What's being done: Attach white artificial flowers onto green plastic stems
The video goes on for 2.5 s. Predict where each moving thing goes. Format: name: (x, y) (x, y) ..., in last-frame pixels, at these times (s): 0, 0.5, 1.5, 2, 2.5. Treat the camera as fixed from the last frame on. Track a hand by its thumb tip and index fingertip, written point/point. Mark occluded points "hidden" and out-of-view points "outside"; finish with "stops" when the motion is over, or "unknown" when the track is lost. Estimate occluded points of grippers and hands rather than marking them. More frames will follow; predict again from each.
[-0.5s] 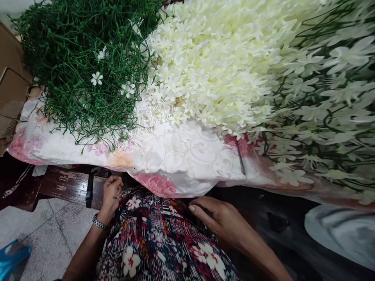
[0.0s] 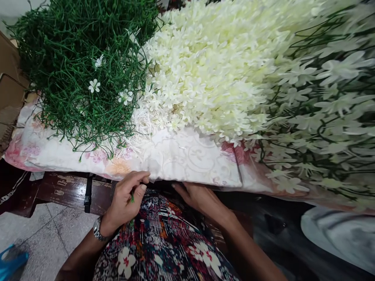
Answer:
green plastic stem: (132, 197) (160, 174) (149, 162) (152, 161) (141, 162)
small white artificial flower: hidden hidden (177, 118) (179, 131) (178, 134)
left hand: (145, 188)/(151, 177) (163, 161)/(172, 152) (151, 143)/(154, 146) (156, 147)/(159, 149) (149, 148)/(151, 149)
right hand: (177, 185)/(170, 176) (186, 170)/(177, 160) (183, 125)/(180, 130) (192, 127)/(185, 126) (185, 138)/(182, 140)

